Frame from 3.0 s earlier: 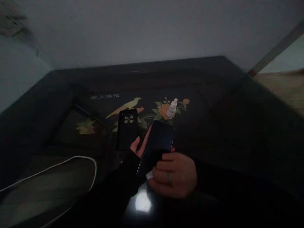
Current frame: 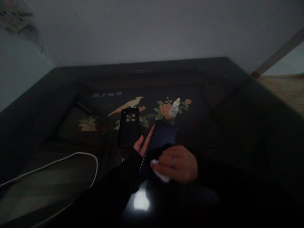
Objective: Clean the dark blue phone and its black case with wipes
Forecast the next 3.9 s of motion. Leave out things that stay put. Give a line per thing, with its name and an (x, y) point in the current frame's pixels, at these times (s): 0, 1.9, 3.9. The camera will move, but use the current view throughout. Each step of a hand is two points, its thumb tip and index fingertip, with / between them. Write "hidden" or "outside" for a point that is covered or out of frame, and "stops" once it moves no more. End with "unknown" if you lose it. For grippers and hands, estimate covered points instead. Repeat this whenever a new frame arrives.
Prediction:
dark blue phone: (159, 148) hidden (159, 155)
white wipe: (160, 172) (166, 135) (143, 185)
right hand: (160, 167)/(157, 165) (165, 137)/(158, 136) (143, 187)/(144, 187)

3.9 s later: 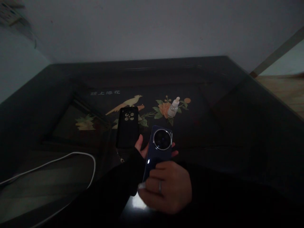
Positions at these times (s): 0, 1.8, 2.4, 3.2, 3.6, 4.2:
dark blue phone: (158, 155) (157, 155) (156, 155) (154, 151) (150, 150) (149, 151)
white wipe: (142, 186) (142, 198) (159, 151) (158, 161) (157, 173) (166, 142)
left hand: (142, 133)/(164, 134) (143, 134)/(163, 134) (143, 136)/(159, 134) (141, 132)/(160, 132) (139, 131)/(159, 131) (141, 133)/(154, 132)
right hand: (141, 189)/(142, 188) (145, 192)/(145, 189) (156, 154)/(152, 151) (155, 159)/(152, 159) (153, 168)/(152, 167) (162, 144)/(158, 141)

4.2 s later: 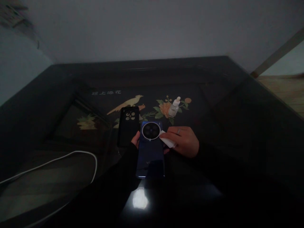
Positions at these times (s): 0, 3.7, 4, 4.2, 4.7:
dark blue phone: (151, 149) (157, 149) (157, 148) (156, 150) (153, 150)
white wipe: (167, 140) (154, 170) (146, 184) (159, 155) (164, 148)
left hand: (142, 131)/(155, 131) (139, 129)/(163, 129) (140, 128)/(163, 127) (139, 131)/(158, 128) (140, 131)/(158, 129)
right hand: (164, 142)/(160, 139) (151, 165)/(150, 166) (148, 184)/(149, 183) (157, 154)/(154, 154) (160, 148)/(157, 148)

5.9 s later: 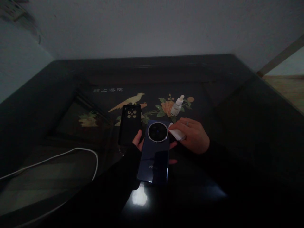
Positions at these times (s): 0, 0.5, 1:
dark blue phone: (155, 151) (154, 150) (161, 161)
left hand: (142, 129)/(162, 129) (143, 129)/(161, 130) (148, 132)/(169, 133)

